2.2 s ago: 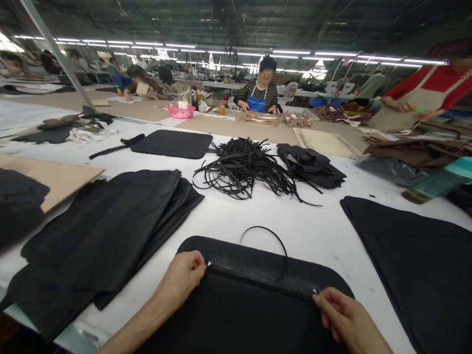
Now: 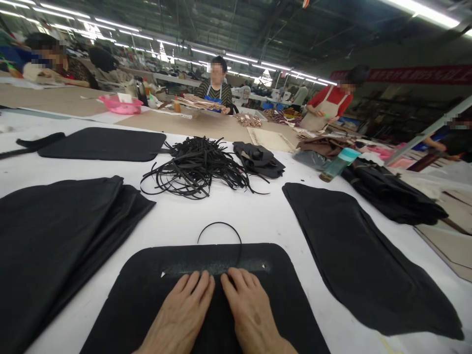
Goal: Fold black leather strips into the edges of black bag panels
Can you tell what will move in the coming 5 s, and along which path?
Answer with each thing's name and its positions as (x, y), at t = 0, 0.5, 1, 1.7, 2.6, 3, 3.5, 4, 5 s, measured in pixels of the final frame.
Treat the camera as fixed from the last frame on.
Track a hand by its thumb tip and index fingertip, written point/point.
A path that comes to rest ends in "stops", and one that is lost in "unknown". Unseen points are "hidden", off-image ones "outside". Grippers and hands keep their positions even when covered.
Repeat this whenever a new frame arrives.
thin black leather strip: (232, 227) (232, 227) (232, 227) (204, 245) (224, 285) (221, 272) (219, 263) stops
left hand: (187, 303)/(213, 281) (190, 299)/(217, 278) (131, 307)/(159, 285) (188, 245)/(195, 245) (211, 296)/(205, 310) (172, 274)/(171, 290) (162, 264)/(157, 269) (157, 266)/(159, 272) (151, 283)/(178, 269)
right hand: (234, 290)/(221, 278) (244, 291)/(233, 273) (275, 279)/(264, 277) (218, 256)/(214, 260) (239, 294)/(236, 288) (264, 268)/(265, 277) (260, 260)/(269, 271) (262, 259)/(268, 270) (264, 257)/(267, 266)

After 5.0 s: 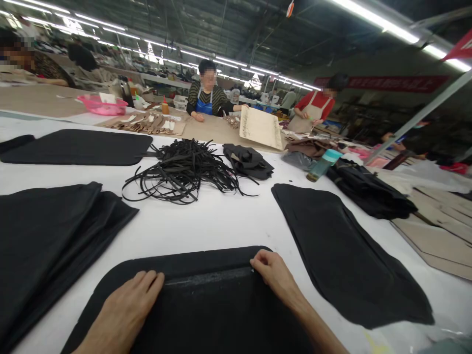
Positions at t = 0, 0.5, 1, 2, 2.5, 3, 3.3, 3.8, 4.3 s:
left hand: (131, 300)/(163, 280) (146, 302)/(187, 275) (172, 297)/(189, 276) (171, 297)/(196, 270) (123, 312)/(157, 280) (161, 311)/(183, 294) (188, 326)/(204, 314) (184, 325)/(205, 309) (214, 292)/(222, 294)
right hand: (253, 260)/(256, 269) (255, 262)/(257, 271) (256, 262)/(259, 267) (225, 284)/(206, 266) (267, 279)/(245, 268) (223, 259)/(216, 259) (210, 262)/(211, 257) (219, 243)/(220, 249) (232, 246)/(225, 243)

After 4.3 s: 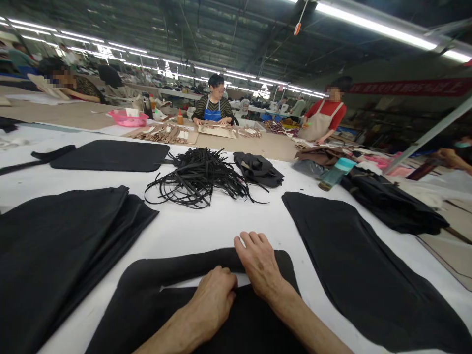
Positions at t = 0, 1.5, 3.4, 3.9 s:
left hand: (228, 293)/(235, 296) (196, 284)/(202, 295) (148, 310)/(174, 299) (144, 314)/(167, 296)
right hand: (244, 250)/(238, 247) (221, 286)/(215, 292) (275, 297)/(260, 284) (284, 296)/(263, 282)

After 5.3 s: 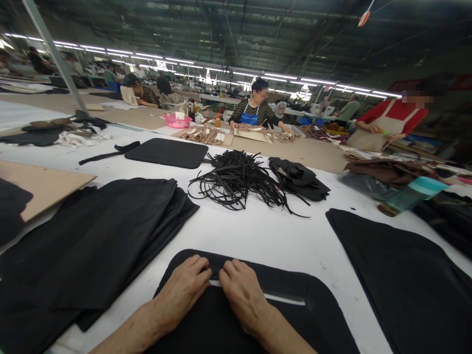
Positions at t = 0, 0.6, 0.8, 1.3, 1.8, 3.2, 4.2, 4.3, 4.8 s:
black bag panel with slot: (242, 315) (245, 315) (247, 317) (245, 316) (245, 318) (246, 314) (248, 310) stops
left hand: (206, 278)/(209, 284) (206, 270)/(210, 279) (207, 270)/(208, 279) (210, 266)/(211, 275) (207, 266)/(214, 266) (234, 290)/(249, 282) (252, 299)/(271, 287) (253, 297)/(273, 286) (261, 294)/(290, 291)
right hand: (227, 282)/(223, 285) (247, 282)/(244, 286) (265, 286)/(263, 291) (270, 281)/(266, 288) (270, 278)/(266, 284) (270, 282)/(266, 286) (300, 292)/(294, 291) (299, 292)/(293, 290) (301, 295)/(303, 286)

